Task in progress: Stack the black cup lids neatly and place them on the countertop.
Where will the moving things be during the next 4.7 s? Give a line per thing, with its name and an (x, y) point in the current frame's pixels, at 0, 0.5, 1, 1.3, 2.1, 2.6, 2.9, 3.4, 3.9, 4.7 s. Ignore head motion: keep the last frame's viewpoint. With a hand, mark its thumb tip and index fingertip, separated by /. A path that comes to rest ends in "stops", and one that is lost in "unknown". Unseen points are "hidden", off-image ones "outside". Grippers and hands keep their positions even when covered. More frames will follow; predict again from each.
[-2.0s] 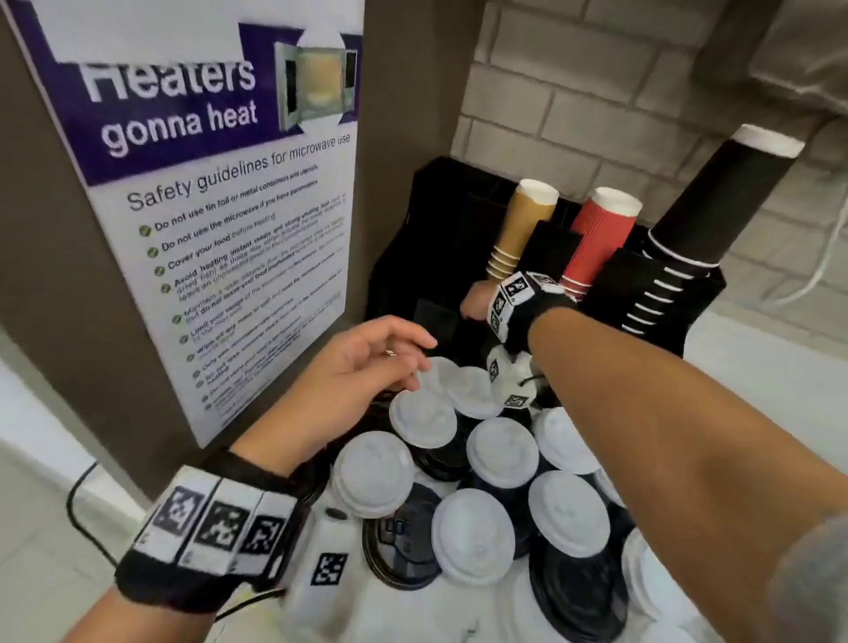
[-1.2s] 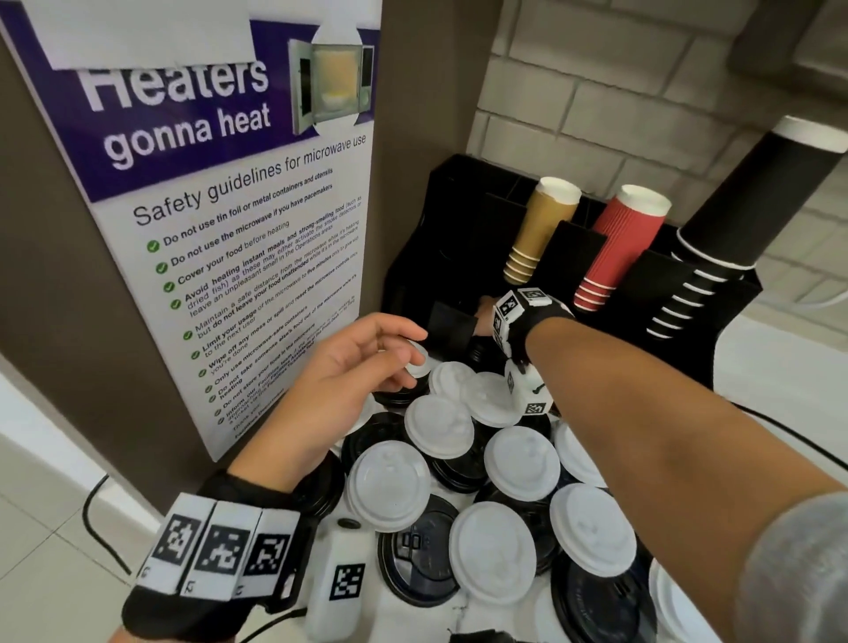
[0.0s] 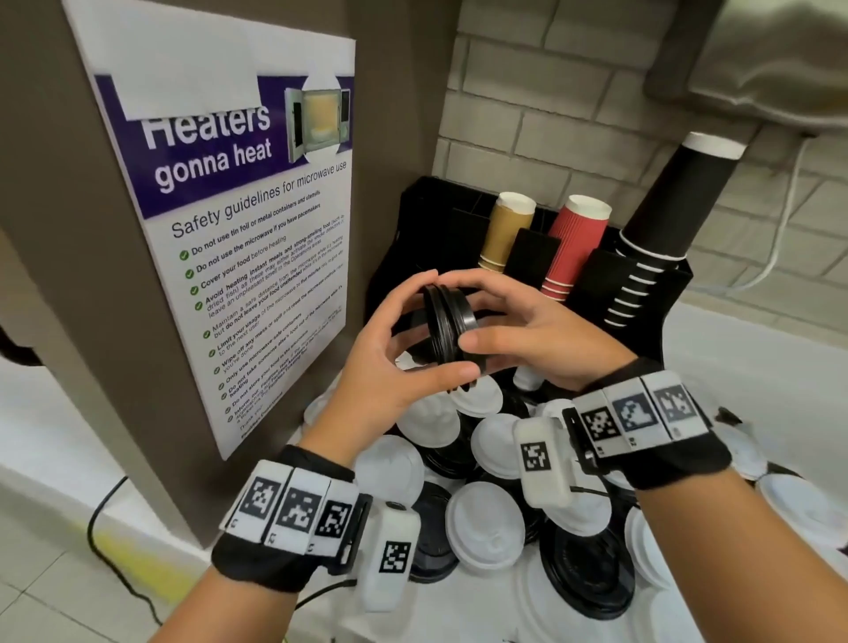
stack of black cup lids: (445, 323) (403, 303) (380, 279) (373, 277) (374, 263) (401, 337) (417, 346) (372, 327) (369, 317) (411, 341)
black cup lid: hidden hidden hidden hidden (318, 429) (449, 330) (435, 349) hidden hidden hidden
black cup lid: (373, 438) (373, 438) (373, 438) (373, 438) (373, 438) (373, 438) (373, 438) (373, 438) (380, 431) (423, 339)
white cup lid: (388, 471) (388, 471) (379, 452) hidden hidden hidden hidden hidden hidden hidden
left hand: (478, 368)/(443, 272) (436, 317)/(400, 241) (392, 278)/(389, 216) (385, 267)/(402, 214) (402, 248)/(398, 188) (415, 302)/(408, 287) (425, 307)/(420, 294) (386, 300)/(373, 280) (381, 294)/(368, 266) (417, 301)/(414, 284)
right hand: (458, 340)/(436, 281) (451, 336)/(439, 328) (385, 501)/(351, 429) (380, 430)/(364, 368) (305, 461)/(284, 412) (450, 326)/(442, 301) (433, 368)/(426, 294) (406, 361)/(399, 352) (382, 461)/(357, 400) (420, 367)/(426, 293)

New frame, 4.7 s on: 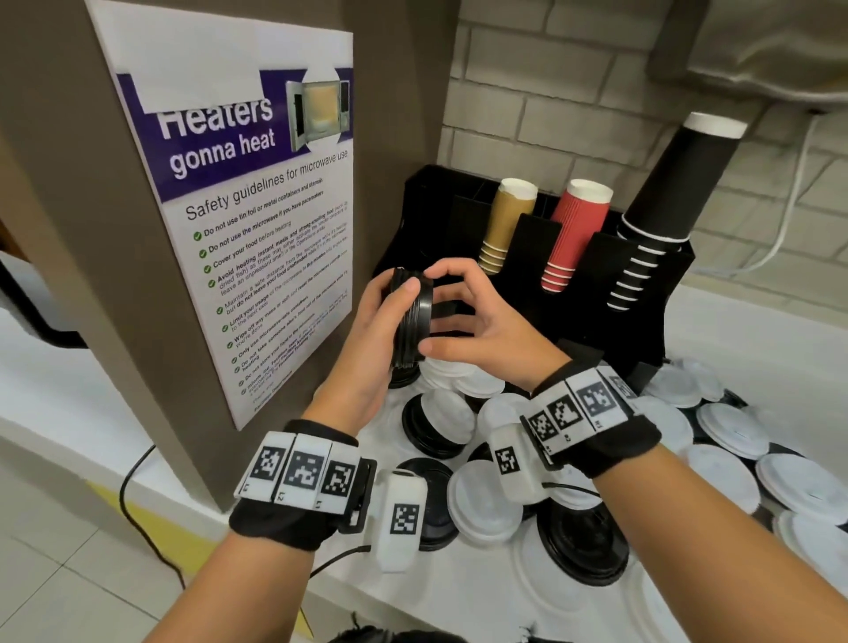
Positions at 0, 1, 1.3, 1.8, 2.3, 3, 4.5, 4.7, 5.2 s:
stack of black cup lids: (411, 321) (371, 285) (372, 282) (385, 294) (441, 319) (381, 311) (365, 322) (373, 331) (386, 334)
black cup lid: (403, 375) (378, 359) (376, 361) (423, 311) (461, 320) hidden hidden hidden hidden
left hand: (415, 283)/(415, 268) (378, 258)/(367, 238) (380, 258)/(370, 237) (397, 266)/(388, 248) (447, 290)/(443, 268) (386, 285)/(372, 258) (374, 296)/(359, 273) (384, 307)/(366, 281) (392, 308)/(378, 287)
right hand: (419, 345)/(424, 275) (379, 365)/(388, 337) (372, 382)/(371, 343) (419, 298)/(422, 285) (458, 326)/(452, 275) (466, 544)/(438, 454) (403, 437)/(409, 368) (419, 456)/(413, 388) (415, 447)/(415, 378)

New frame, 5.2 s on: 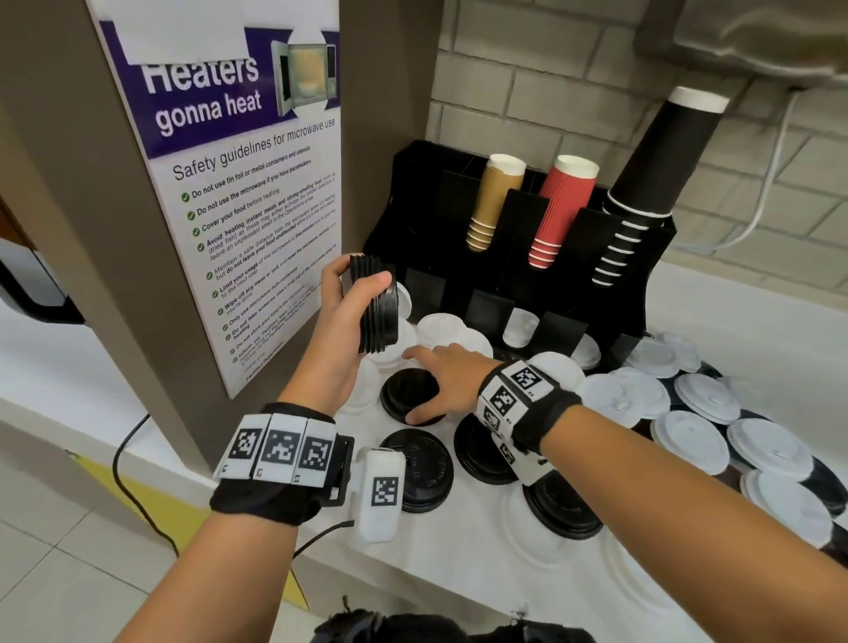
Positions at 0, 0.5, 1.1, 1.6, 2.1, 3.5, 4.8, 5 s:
stack of black cup lids: (375, 304) (390, 304) (423, 313) (377, 294) (378, 293) (430, 314) (408, 308) (404, 309)
black cup lid: (409, 395) (444, 323) (441, 314) hidden hidden hidden hidden hidden
black cup lid: (420, 469) (420, 469) (420, 469) (420, 469) (418, 477) (449, 316) hidden hidden
white cup lid: hidden (496, 393) (496, 393) (496, 393) (496, 393) (496, 393) (486, 393) (473, 372)
left hand: (380, 277)/(366, 259) (400, 275)/(383, 258) (429, 287)/(420, 266) (384, 269)/(365, 250) (384, 268)/(369, 248) (437, 291)/(430, 265) (415, 284)/(405, 263) (410, 285)/(400, 267)
right hand: (405, 416)/(403, 351) (433, 319)/(429, 292) (440, 319)/(434, 270) (414, 388)/(408, 359) (414, 508)/(370, 440) (448, 321)/(450, 265) (488, 428)/(477, 369) (475, 402)/(459, 347)

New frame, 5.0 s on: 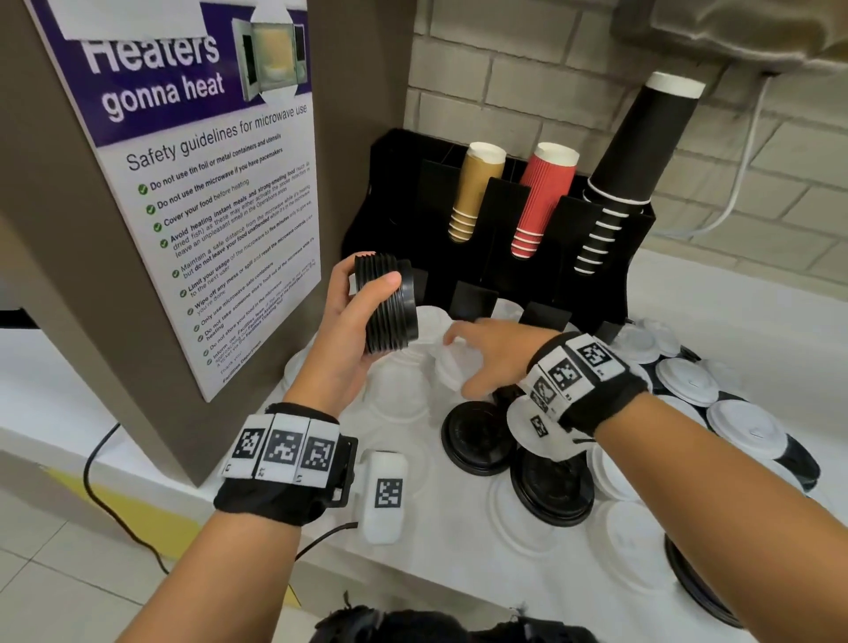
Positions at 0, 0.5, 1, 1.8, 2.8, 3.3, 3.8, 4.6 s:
stack of black cup lids: (387, 302) (373, 300) (371, 310) (431, 313) (419, 314) (411, 310) (445, 327) (483, 343)
black cup lid: (476, 361) (476, 361) (462, 358) (566, 308) hidden hidden hidden hidden
black cup lid: (478, 437) (478, 437) (478, 437) (478, 437) (484, 440) (469, 393) (495, 339) (505, 333)
white cup lid: (458, 365) (445, 339) (439, 339) hidden hidden hidden hidden hidden
left hand: (392, 278)/(381, 259) (378, 277)/(369, 256) (378, 286)/(368, 266) (442, 289)/(431, 267) (422, 294)/(411, 276) (417, 286)/(403, 266) (456, 302)/(444, 281) (460, 302)/(501, 312)
right hand: (462, 395)/(444, 339) (448, 368)/(463, 321) (457, 369)/(462, 328) (468, 322)/(468, 269) (463, 438)/(457, 371) (467, 418)/(450, 347) (491, 349)/(504, 297) (494, 333)/(516, 307)

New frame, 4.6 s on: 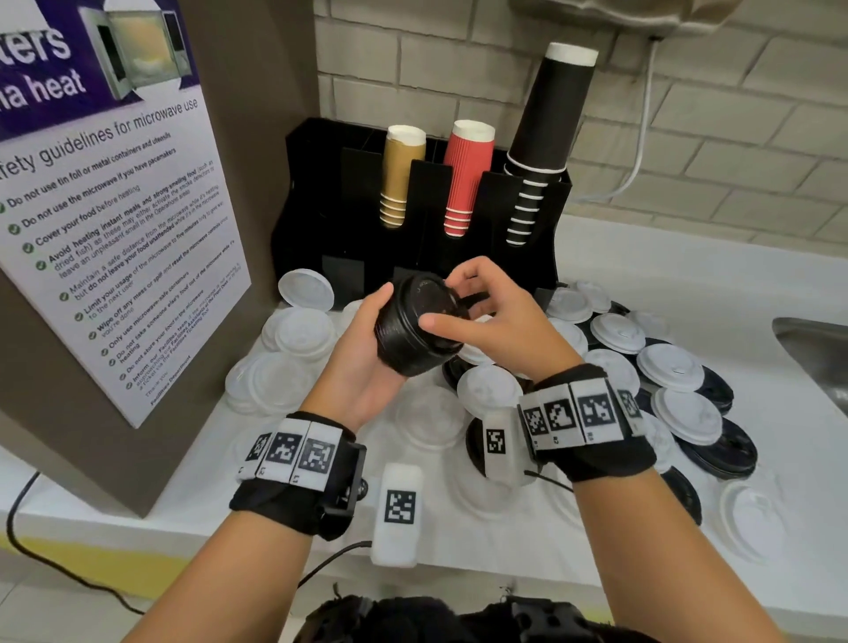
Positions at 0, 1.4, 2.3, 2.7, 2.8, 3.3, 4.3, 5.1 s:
stack of black cup lids: (419, 325) (368, 294) (373, 293) (371, 293) (374, 292) (402, 306) (422, 309) (413, 303)
black cup lid: (458, 373) (459, 367) (459, 369) (449, 321) (445, 287) (440, 277) (427, 286) hidden
black cup lid: (480, 445) (480, 445) (480, 445) (480, 445) (480, 445) (480, 445) (480, 445) (501, 440)
left hand: (390, 288)/(433, 293) (351, 272)/(363, 263) (372, 285)/(352, 256) (378, 299)/(353, 256) (383, 299)/(353, 253) (421, 315)/(394, 262) (432, 332)/(409, 269) (428, 322)/(401, 263)
right hand: (425, 314)/(444, 286) (455, 356)/(490, 348) (455, 390)/(450, 332) (433, 330)/(438, 279) (429, 294)/(443, 249) (439, 278)/(442, 235) (466, 261)/(463, 250) (509, 463)/(468, 411)

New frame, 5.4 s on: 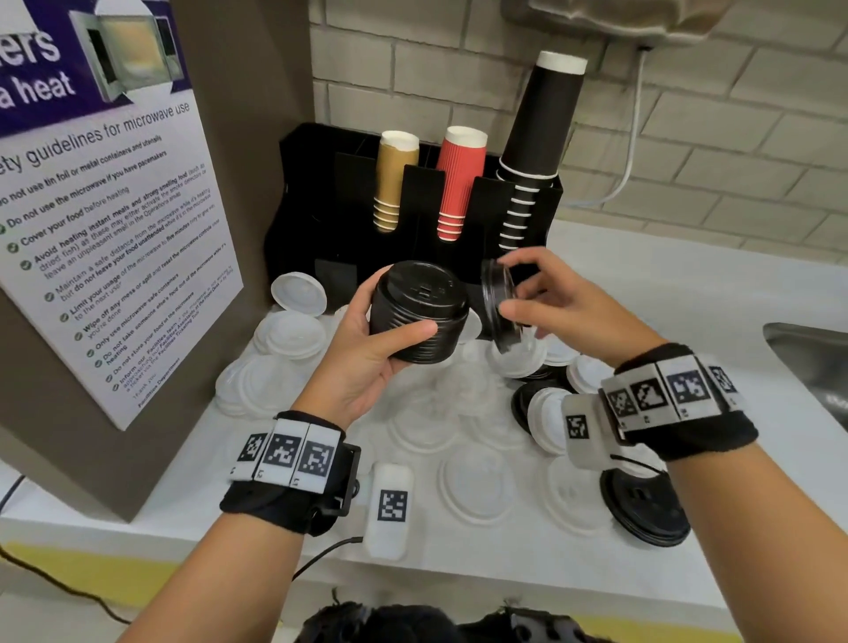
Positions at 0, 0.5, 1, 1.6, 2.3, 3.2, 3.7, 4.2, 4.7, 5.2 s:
stack of black cup lids: (419, 312) (448, 325) (456, 322) (424, 296) (412, 303) (458, 328) (500, 344) (521, 350) (459, 317) (474, 327)
black cup lid: (500, 305) (460, 304) (468, 299) hidden hidden hidden hidden hidden hidden hidden
black cup lid: (527, 402) (527, 402) (527, 402) (527, 402) (545, 410) (518, 305) (525, 317) (551, 323) hidden hidden
left hand: (431, 333)/(409, 272) (463, 349)/(445, 282) (467, 343)/(450, 280) (428, 309)/(408, 254) (417, 316)/(396, 259) (461, 342)/(449, 282) (502, 363)/(498, 303) (523, 361)/(520, 305) (453, 325)/(450, 279) (469, 334)/(462, 285)
right hand: (500, 309)/(496, 266) (459, 303)/(452, 263) (463, 308)/(458, 256) (555, 467)/(532, 379) (527, 423)/(539, 390) (517, 314)/(517, 264) (518, 321)/(508, 279) (535, 335)/(524, 291) (590, 405)/(595, 384) (656, 534)/(669, 494)

